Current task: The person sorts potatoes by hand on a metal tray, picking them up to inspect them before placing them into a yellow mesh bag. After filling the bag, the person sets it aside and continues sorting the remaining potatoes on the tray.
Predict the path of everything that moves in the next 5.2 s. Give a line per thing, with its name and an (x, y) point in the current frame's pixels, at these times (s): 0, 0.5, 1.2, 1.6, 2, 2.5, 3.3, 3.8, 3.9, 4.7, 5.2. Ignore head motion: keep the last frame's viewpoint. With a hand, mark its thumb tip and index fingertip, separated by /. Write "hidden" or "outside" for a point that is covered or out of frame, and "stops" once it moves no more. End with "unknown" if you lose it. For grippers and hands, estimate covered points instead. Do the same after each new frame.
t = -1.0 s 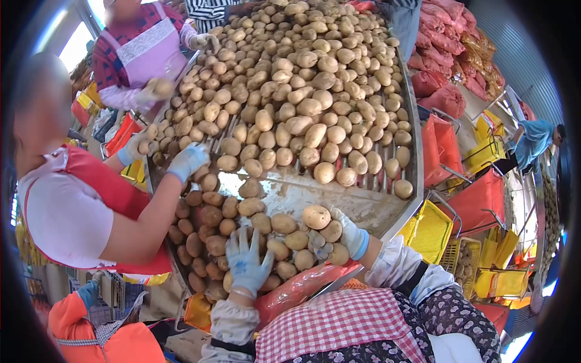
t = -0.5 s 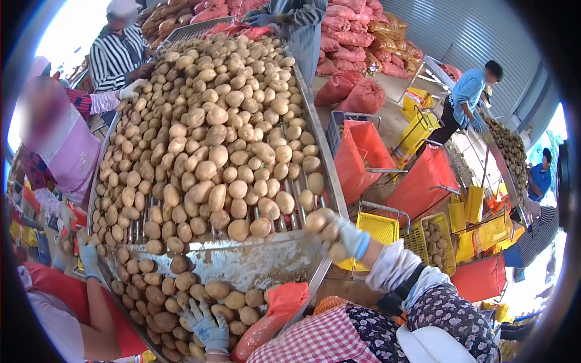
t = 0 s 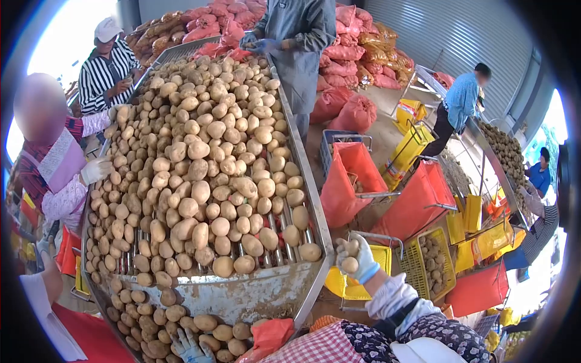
handful of potatoes: (347, 255) (363, 183) hidden hidden hidden hidden hidden hidden hidden hidden hidden
small pile of potatoes: (195, 334) (195, 332) (206, 348) outside (207, 361) (201, 355) (189, 348) (193, 352) (194, 353) (198, 348) outside
left hand: (204, 342)/(186, 329) (204, 341)/(187, 327) (219, 355)/(196, 339) outside outside (174, 343)/(169, 336) (158, 320)/(139, 310) outside/(173, 362) outside (194, 340)/(176, 325) outside/(193, 353)
right hand: (353, 233)/(342, 241) (381, 169)/(364, 170) (228, 315)/(217, 294) (231, 351)/(221, 332) (223, 346)/(227, 336) (210, 353)/(215, 340) (201, 346)/(189, 330) (181, 317)/(169, 299) (186, 326)/(172, 310) (182, 285)/(173, 267) (230, 359)/(210, 337)

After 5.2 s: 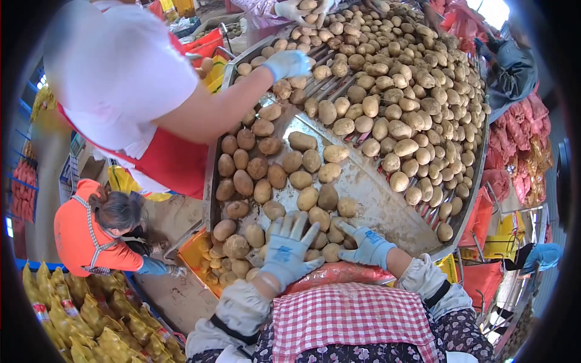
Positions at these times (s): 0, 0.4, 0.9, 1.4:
small pile of potatoes: (286, 236) (273, 251) (250, 260) (215, 266)
single tan potato: (380, 246) (377, 249) (373, 252) (325, 255)
left hand: (319, 256)/(319, 224) (254, 261)/(243, 238) (246, 248)/(225, 223) (278, 263)/(268, 238)
right hand: (340, 256)/(339, 223) (325, 261)/(317, 239) (378, 239)/(384, 223) (335, 254)/(342, 244)

